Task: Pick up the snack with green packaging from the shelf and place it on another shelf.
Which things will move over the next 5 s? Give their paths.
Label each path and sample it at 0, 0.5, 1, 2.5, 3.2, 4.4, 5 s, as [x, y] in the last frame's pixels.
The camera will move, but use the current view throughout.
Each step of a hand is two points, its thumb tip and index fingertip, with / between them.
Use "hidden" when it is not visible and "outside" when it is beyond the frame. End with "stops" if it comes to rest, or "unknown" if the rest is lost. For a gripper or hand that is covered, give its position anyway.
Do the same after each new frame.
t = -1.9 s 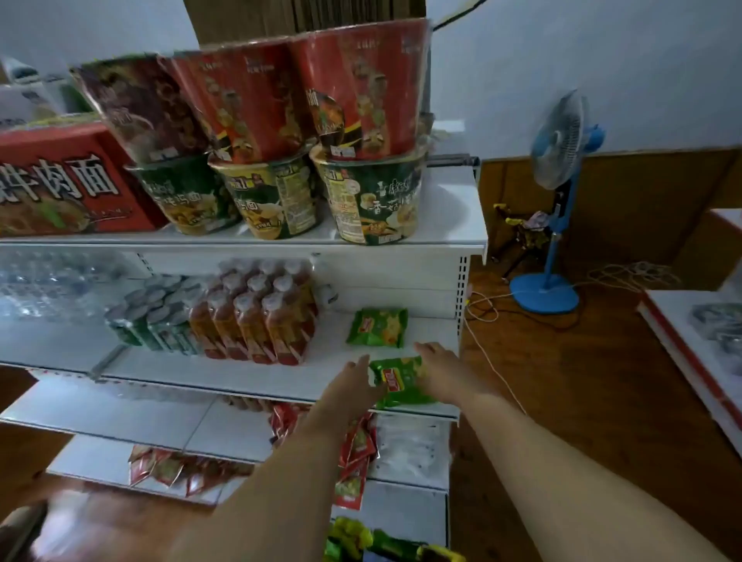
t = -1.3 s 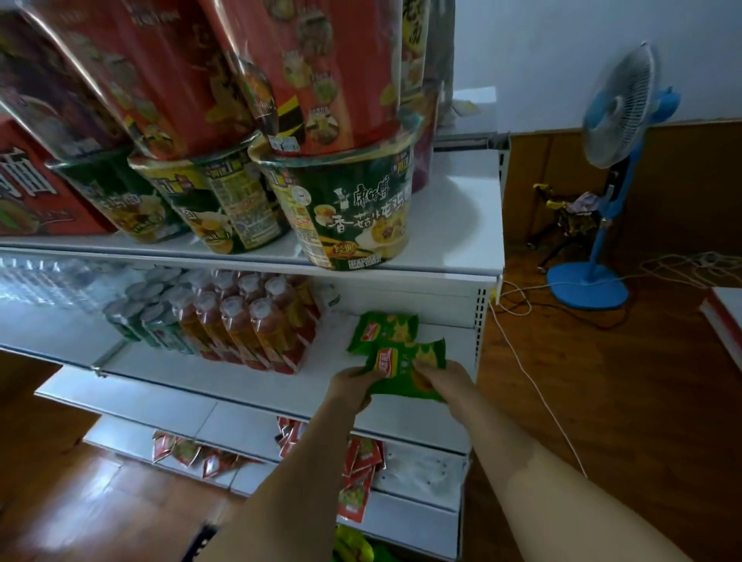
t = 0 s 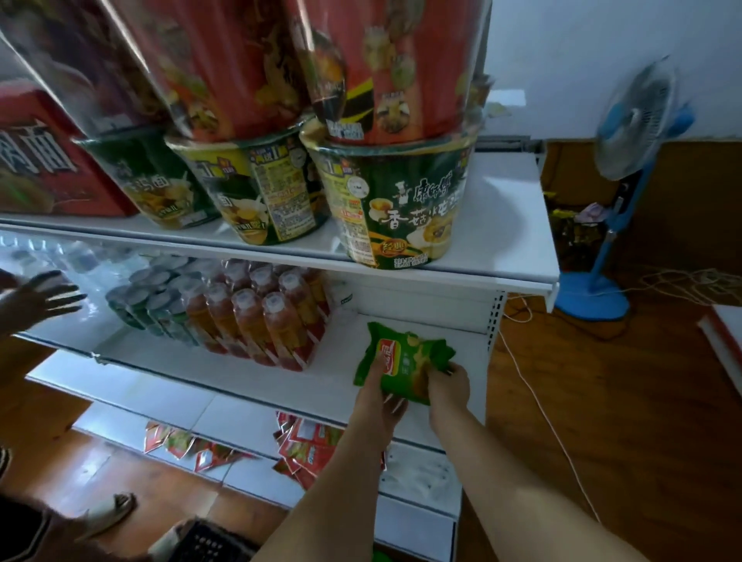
green chip bag: [401, 363] [491, 456] outside outside outside outside outside
second green chip bag: [438, 355] [546, 423] outside outside outside outside outside
left hand: [388, 355]/[395, 366] [502, 430]/[505, 422] outside outside outside outside outside
right hand: [428, 366]/[434, 366] [546, 487]/[536, 474] outside outside outside outside outside

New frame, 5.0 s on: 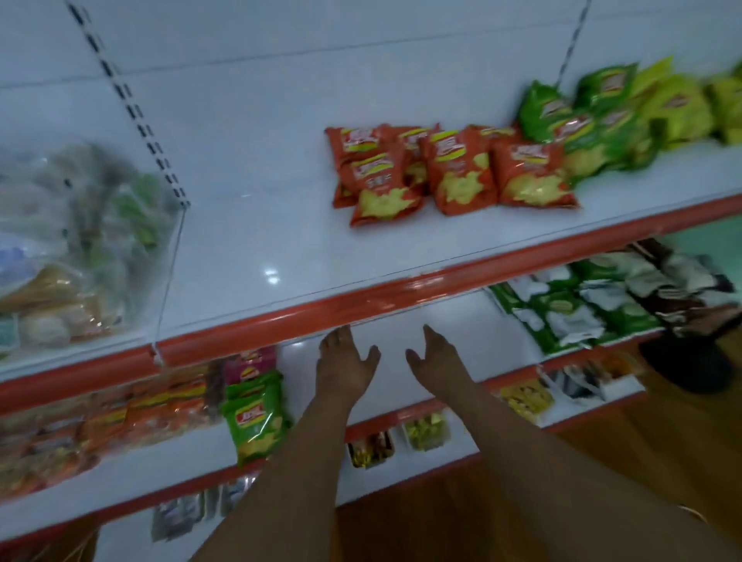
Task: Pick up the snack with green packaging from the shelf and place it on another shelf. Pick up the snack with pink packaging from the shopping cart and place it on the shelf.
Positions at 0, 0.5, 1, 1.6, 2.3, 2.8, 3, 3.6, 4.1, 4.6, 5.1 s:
left hand: [376, 345]/[342, 322] outside outside unknown
right hand: [407, 349]/[429, 325] outside unknown

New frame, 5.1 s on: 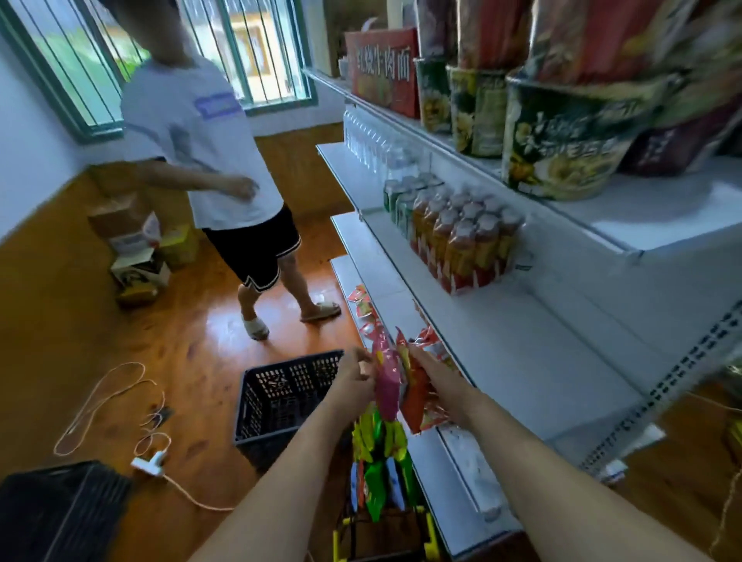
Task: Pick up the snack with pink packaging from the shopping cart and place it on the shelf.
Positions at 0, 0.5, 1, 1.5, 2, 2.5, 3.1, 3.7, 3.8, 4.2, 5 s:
pink Lay's chip bag: [386, 377] [506, 414] outside hidden hidden hidden hidden hidden hidden hidden hidden
orange snack bag: [413, 385] [551, 416] outside hidden hidden hidden hidden hidden hidden hidden hidden
left hand: [374, 377]/[375, 362] [505, 438]/[506, 400] outside unknown
right hand: [406, 344]/[398, 360] [557, 355]/[526, 385] outside unknown

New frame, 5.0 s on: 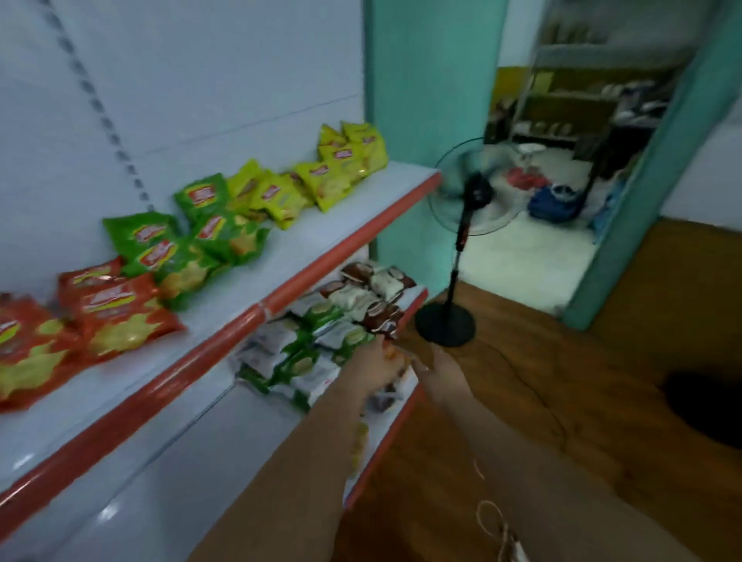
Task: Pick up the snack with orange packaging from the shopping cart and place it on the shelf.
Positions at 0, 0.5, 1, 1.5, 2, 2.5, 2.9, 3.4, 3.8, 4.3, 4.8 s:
left hand: [405, 354]/[388, 341] outside/[722, 367] outside outside outside outside outside outside outside outside outside
right hand: [412, 356]/[430, 343] outside outside outside outside outside outside outside outside outside outside

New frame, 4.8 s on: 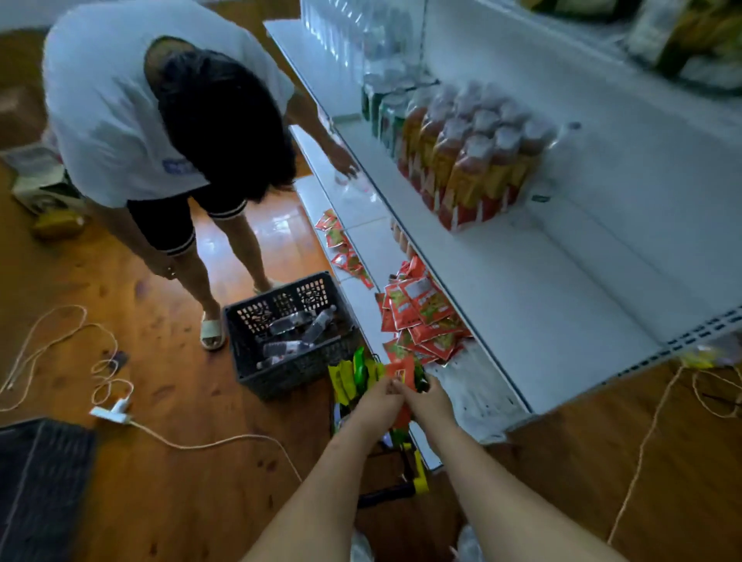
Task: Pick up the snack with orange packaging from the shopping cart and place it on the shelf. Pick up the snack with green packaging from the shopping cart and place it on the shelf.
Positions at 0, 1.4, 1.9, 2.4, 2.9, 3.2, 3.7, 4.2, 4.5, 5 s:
orange-red chip bag: [401, 382] outside hidden hidden hidden hidden hidden hidden hidden hidden
third green chip bag: [421, 378] outside hidden hidden hidden hidden hidden hidden hidden hidden
left hand: [400, 397]/[407, 388] outside unknown
right hand: [391, 382]/[409, 376] outside unknown

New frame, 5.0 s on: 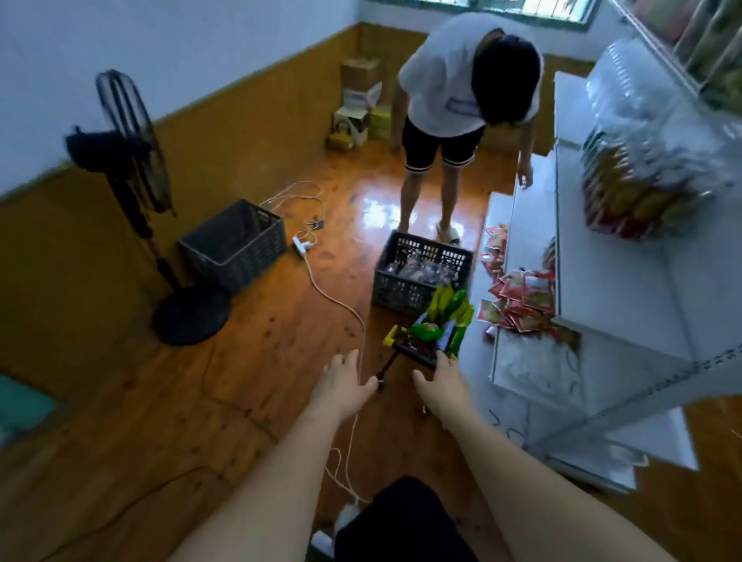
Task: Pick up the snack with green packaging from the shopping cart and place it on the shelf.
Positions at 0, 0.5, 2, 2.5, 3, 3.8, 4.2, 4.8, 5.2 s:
fourth green chip bag: [425, 333] [425, 333] [285, 323] outside hidden hidden hidden hidden hidden
light blue snack bag: [445, 337] [445, 337] [264, 288] outside hidden hidden hidden hidden hidden
left hand: [375, 374]/[354, 347] [413, 308]/[405, 300] [282, 333]/[232, 316] outside unknown
right hand: [413, 367]/[438, 350] [436, 326]/[443, 323] [298, 323]/[292, 311] outside unknown

